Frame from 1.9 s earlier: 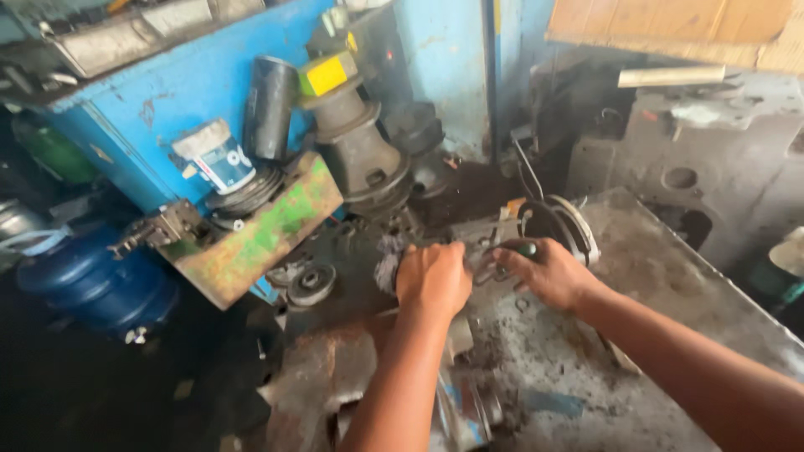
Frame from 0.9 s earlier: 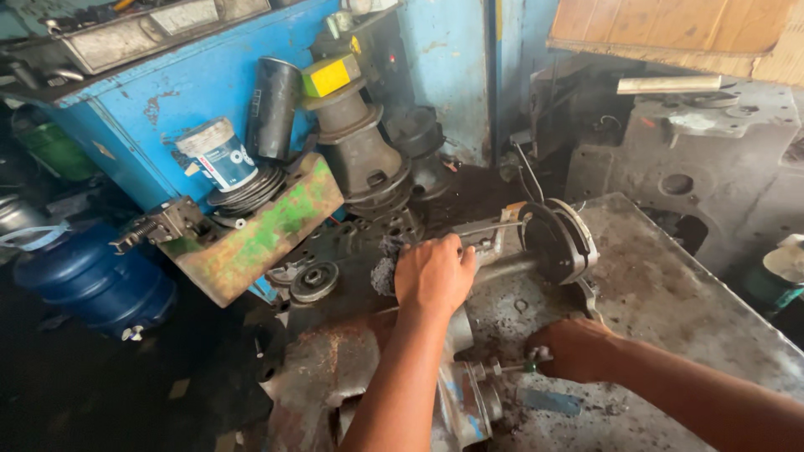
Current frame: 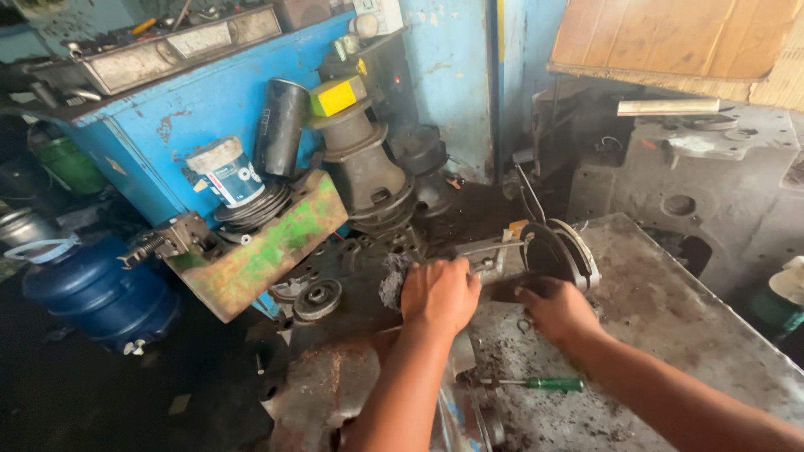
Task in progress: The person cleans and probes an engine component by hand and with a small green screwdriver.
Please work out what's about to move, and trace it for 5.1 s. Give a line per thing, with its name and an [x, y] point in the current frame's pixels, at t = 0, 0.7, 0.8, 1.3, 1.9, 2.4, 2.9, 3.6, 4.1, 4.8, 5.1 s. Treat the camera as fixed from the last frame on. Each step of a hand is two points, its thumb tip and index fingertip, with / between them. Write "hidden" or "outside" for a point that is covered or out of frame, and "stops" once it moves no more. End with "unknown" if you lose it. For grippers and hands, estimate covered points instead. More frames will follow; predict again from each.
dark blue-grey sandpaper strip: [507, 291] [499, 292] [495, 299] [499, 310] [511, 290] [506, 288] [509, 287] [507, 285] [506, 291] [507, 287] [502, 293]
right hand: [515, 294]/[515, 293] [501, 296]/[502, 293] [500, 300]/[502, 295] [499, 312]/[501, 308] [522, 294]/[519, 291] [510, 285]/[510, 284] [516, 282]/[515, 278] [509, 285]/[506, 277] [520, 293]/[525, 292] [522, 295]/[525, 290] [510, 295]/[514, 291]

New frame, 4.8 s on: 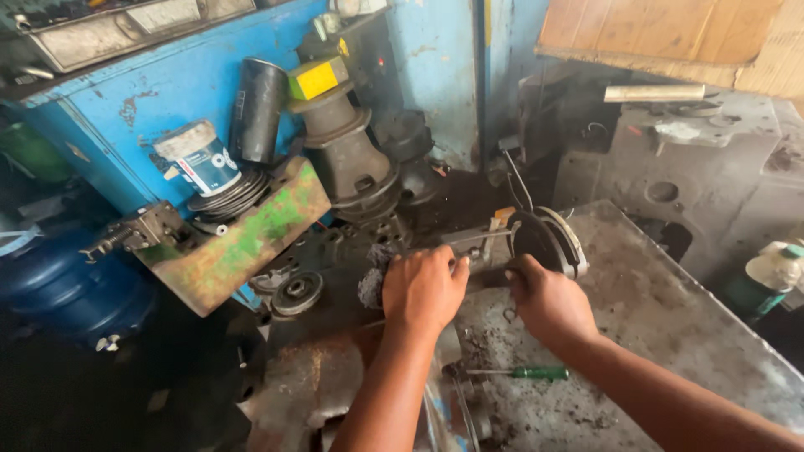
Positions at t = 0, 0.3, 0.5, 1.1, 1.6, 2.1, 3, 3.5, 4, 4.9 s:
dark blue-grey sandpaper strip: [495, 277] [489, 283] [492, 283] [482, 287] [479, 293] [481, 301] [473, 313] [469, 308] [467, 304] [468, 296]
left hand: [466, 259]/[449, 268] [469, 261]/[450, 269] [468, 264]/[448, 273] [465, 262]/[446, 271] [465, 262]/[446, 270] [465, 259]/[446, 268] [465, 258]/[446, 267] [464, 257]/[446, 266] [464, 257]/[443, 266] [450, 238]/[438, 257]
right hand: [511, 284]/[514, 279] [498, 285]/[503, 280] [501, 296]/[502, 286] [486, 297]/[481, 289] [494, 318]/[473, 286] [480, 302]/[476, 303] [479, 320]/[484, 321] [469, 309]/[472, 299] [467, 307]/[467, 294] [471, 311]/[452, 285]

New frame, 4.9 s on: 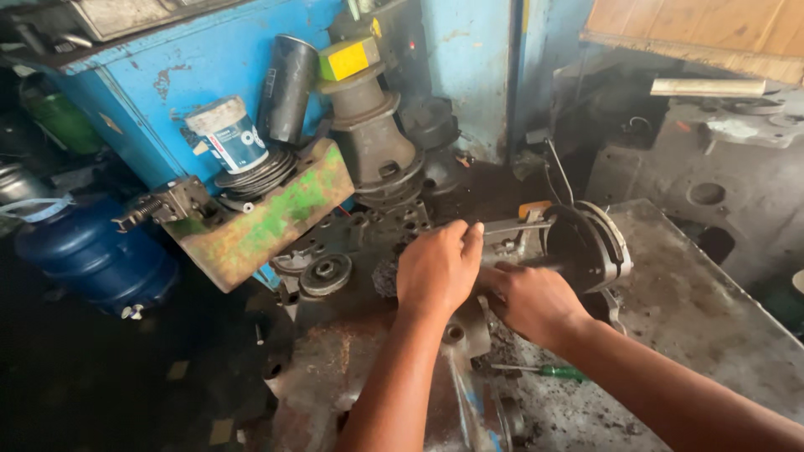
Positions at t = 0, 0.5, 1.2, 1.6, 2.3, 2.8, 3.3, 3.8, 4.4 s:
right hand: [492, 302]/[474, 274] [494, 321]/[483, 300] [495, 295]/[496, 288] [493, 298]/[497, 300] [498, 297]/[500, 299] [501, 315]/[502, 316] [491, 293]/[494, 293] [484, 299]/[490, 297] [494, 292]/[490, 289]

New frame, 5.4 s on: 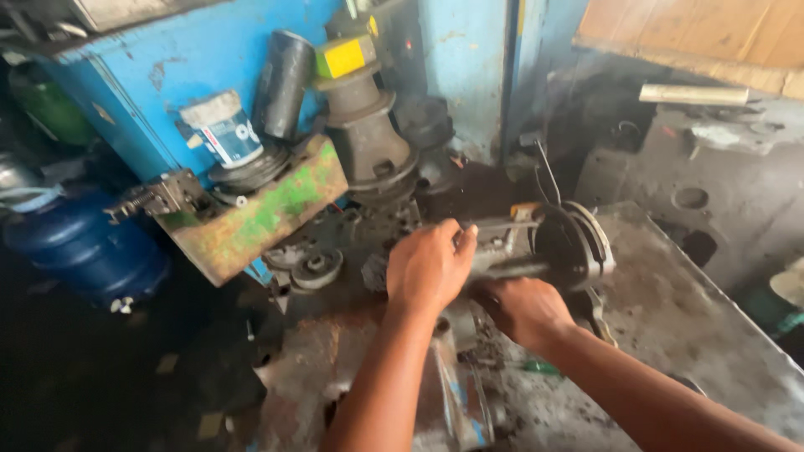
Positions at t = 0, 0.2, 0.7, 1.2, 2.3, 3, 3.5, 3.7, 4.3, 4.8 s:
dark blue-grey sandpaper strip: [480, 293] [485, 286] [488, 287] [487, 286] [494, 291] [496, 292] [490, 290] [487, 290] [492, 291] [493, 301]

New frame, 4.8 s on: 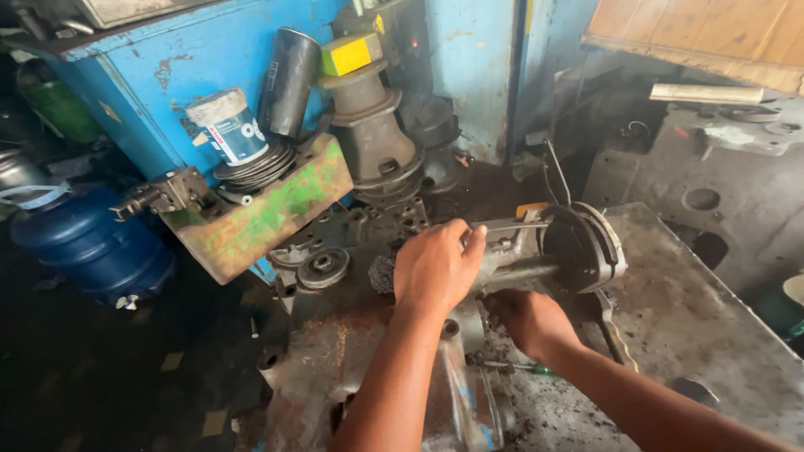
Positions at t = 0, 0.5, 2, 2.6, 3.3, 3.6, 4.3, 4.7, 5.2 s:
dark blue-grey sandpaper strip: [498, 301] [494, 296] [492, 302] [495, 295] [498, 287] [493, 295] [496, 293] [488, 283] [502, 291]
grey-purple rag wad: [382, 272] [382, 273] [374, 275] [474, 326] hidden hidden hidden hidden [373, 291]
left hand: [480, 229]/[463, 244] [481, 228]/[465, 241] [482, 229]/[463, 243] [505, 292]/[494, 284] [481, 329]/[475, 318] [485, 324]/[478, 313] [483, 340]/[478, 323] [485, 342]/[482, 321] [491, 274]/[473, 267]
right hand: [493, 304]/[490, 305] [495, 298]/[500, 300] [485, 310]/[485, 301] [492, 291]/[488, 286] [493, 286]/[495, 283] [484, 294]/[485, 285] [488, 299]/[488, 288] [479, 289]/[483, 280] [495, 296]/[498, 285]

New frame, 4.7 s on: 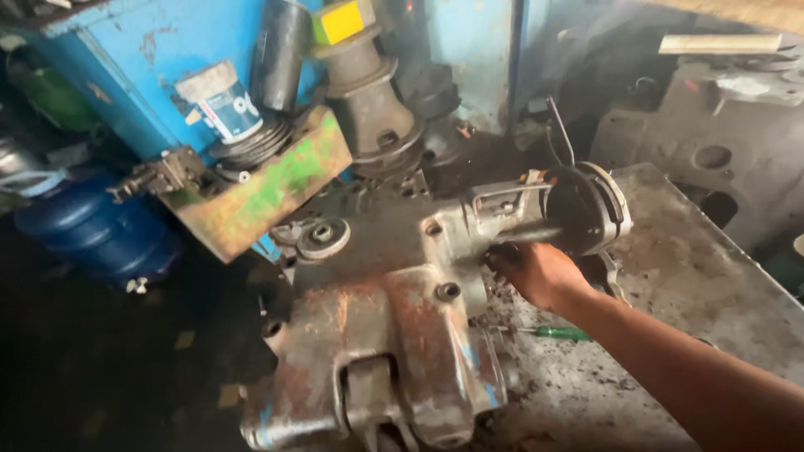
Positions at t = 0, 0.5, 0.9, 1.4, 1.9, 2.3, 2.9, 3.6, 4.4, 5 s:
small green-handled screwdriver: [539, 331] [539, 331] [539, 331] [539, 331] [556, 332] [558, 337] [546, 291] [517, 316] [527, 289] [521, 288]
dark blue-grey sandpaper strip: [499, 255] [513, 262] [526, 262] [516, 264] [524, 365] stops
grey-purple rag wad: hidden [382, 264] [405, 234] [394, 240] [389, 242] stops
frayed purple rag scrap: hidden [445, 358] [473, 329] stops
left hand: [493, 307]/[491, 289] [502, 245]/[483, 238] [500, 210]/[490, 212] [493, 201]/[473, 215] [498, 216]/[474, 228] [502, 215]/[475, 225] [501, 212]/[473, 225] stops
right hand: [491, 264]/[495, 256] [508, 271]/[511, 260] [515, 260]/[503, 262] [506, 272]/[510, 276] [530, 339]/[539, 325] [551, 349]/[548, 331] [524, 297]/[516, 280] [503, 314]/[499, 306] [517, 289]/[506, 285] [507, 278]/[494, 270]

